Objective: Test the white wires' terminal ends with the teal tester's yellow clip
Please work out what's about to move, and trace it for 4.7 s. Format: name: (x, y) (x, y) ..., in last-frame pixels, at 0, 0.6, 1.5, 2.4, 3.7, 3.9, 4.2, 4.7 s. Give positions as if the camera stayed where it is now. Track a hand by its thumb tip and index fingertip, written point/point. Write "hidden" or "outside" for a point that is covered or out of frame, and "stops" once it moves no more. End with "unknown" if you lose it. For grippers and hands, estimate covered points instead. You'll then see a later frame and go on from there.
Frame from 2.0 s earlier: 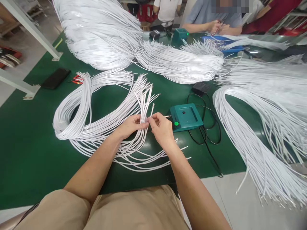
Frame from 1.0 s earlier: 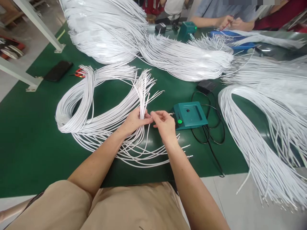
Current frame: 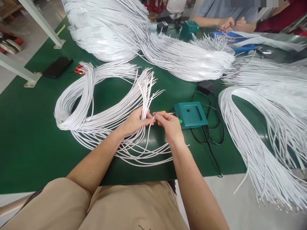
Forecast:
left hand: (154, 121)/(149, 116) (153, 120)/(149, 114) (154, 119)/(153, 111) (153, 119)/(151, 112) (155, 120)/(151, 106) (154, 118)/(154, 113) (154, 117)/(154, 116) (153, 120)/(146, 113)
right hand: (155, 115)/(154, 114) (153, 115)/(153, 117) (166, 115)/(161, 114) (173, 108)/(175, 98) (156, 111)/(152, 113) (161, 108)/(160, 121) (158, 109)/(159, 118) (155, 113)/(154, 117)

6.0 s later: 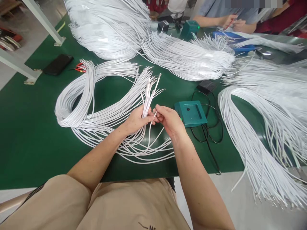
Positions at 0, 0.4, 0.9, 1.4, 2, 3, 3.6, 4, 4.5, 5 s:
left hand: (155, 118)/(151, 115) (154, 117)/(150, 113) (154, 117)/(150, 113) (154, 117)/(150, 114) (155, 118)/(156, 107) (155, 117)/(154, 109) (155, 118)/(154, 111) (155, 118)/(154, 111) (154, 116)/(152, 108) (153, 115)/(156, 113)
right hand: (155, 104)/(154, 112) (159, 107)/(156, 112) (156, 112)/(156, 113) (157, 114)/(155, 114) (157, 113)/(156, 117) (168, 111)/(163, 113) (168, 111)/(164, 113) (171, 107)/(170, 102) (150, 124)/(149, 125) (152, 125)/(151, 129)

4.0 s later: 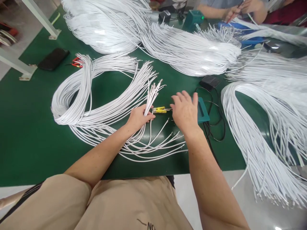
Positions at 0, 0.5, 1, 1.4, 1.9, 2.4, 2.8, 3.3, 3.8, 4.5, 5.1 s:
bunch of white wires: (147, 110) (144, 107) (146, 107) (139, 105) (143, 107) (140, 106) (143, 108) stops
left hand: (155, 116)/(154, 108) (154, 114)/(152, 105) (153, 113)/(156, 110) (148, 104)/(150, 102) (148, 101)/(151, 104) (153, 108)/(145, 109) (156, 114)/(146, 111) (157, 115)/(150, 113) (156, 113)/(149, 114) (155, 113)/(149, 112) (153, 114)/(155, 107)
right hand: (172, 104)/(171, 99) (150, 122)/(149, 123) (152, 122)/(151, 127) (153, 121)/(152, 126) (152, 124)/(151, 129) (150, 125)/(150, 130) (157, 110)/(156, 111) (159, 108)/(159, 113) (159, 111)/(157, 111) (154, 111)/(155, 112) (158, 110)/(158, 113)

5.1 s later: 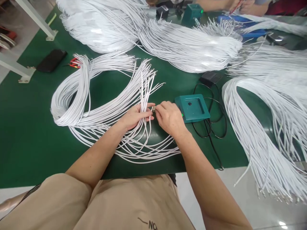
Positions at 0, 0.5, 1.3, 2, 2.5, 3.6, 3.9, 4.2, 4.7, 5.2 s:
left hand: (152, 113)/(154, 105) (154, 111)/(153, 103) (153, 112)/(152, 107) (152, 115)/(151, 108) (156, 115)/(150, 109) (156, 116)/(150, 113) (155, 116)/(149, 113) (155, 117)/(149, 113) (154, 116)/(148, 112) (154, 112)/(152, 105)
right hand: (158, 109)/(157, 112) (166, 107)/(163, 108) (176, 101)/(177, 91) (147, 129)/(149, 134) (158, 110)/(157, 111) (157, 109)/(155, 102) (158, 108)/(156, 107) (157, 108)/(156, 109) (161, 107)/(158, 111) (158, 109)/(156, 112)

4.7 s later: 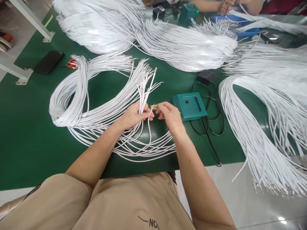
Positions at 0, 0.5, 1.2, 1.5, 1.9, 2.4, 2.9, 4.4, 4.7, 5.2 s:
left hand: (152, 114)/(146, 111) (152, 111)/(150, 104) (152, 110)/(151, 103) (153, 112)/(151, 105) (151, 112)/(149, 105) (150, 110)/(151, 107) (147, 106)/(149, 104) (154, 116)/(149, 110) (153, 116)/(149, 111) (152, 115)/(148, 111)
right hand: (158, 106)/(156, 109) (155, 108)/(154, 111) (165, 104)/(161, 107) (164, 104)/(161, 105) (173, 99)/(175, 90) (149, 134)/(148, 137) (147, 122)/(148, 128) (153, 110)/(150, 107) (155, 109)/(153, 108) (159, 105)/(155, 107)

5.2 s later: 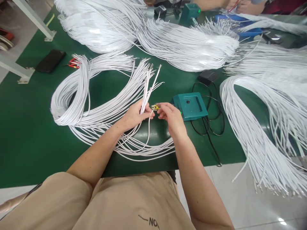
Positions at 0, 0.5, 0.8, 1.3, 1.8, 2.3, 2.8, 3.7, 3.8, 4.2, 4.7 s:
bunch of white wires: (143, 109) (142, 109) (143, 109) (144, 107) (144, 106) (144, 107) (141, 105) (139, 103) (139, 105) (142, 107) (143, 108)
left hand: (152, 115)/(149, 111) (153, 114)/(149, 111) (153, 114)/(154, 105) (152, 112)/(152, 103) (151, 112)/(151, 104) (151, 113)/(151, 105) (151, 110)/(149, 101) (150, 109)/(143, 105) (152, 111)/(144, 105) (154, 115)/(146, 109) (154, 114)/(148, 110)
right hand: (160, 105)/(156, 107) (155, 108)/(153, 110) (155, 108)/(153, 111) (163, 106)/(162, 107) (165, 104)/(162, 106) (173, 100)/(176, 90) (139, 135)/(142, 137) (151, 114)/(149, 118) (153, 107)/(152, 110) (151, 106)/(152, 109) (153, 107)/(152, 105)

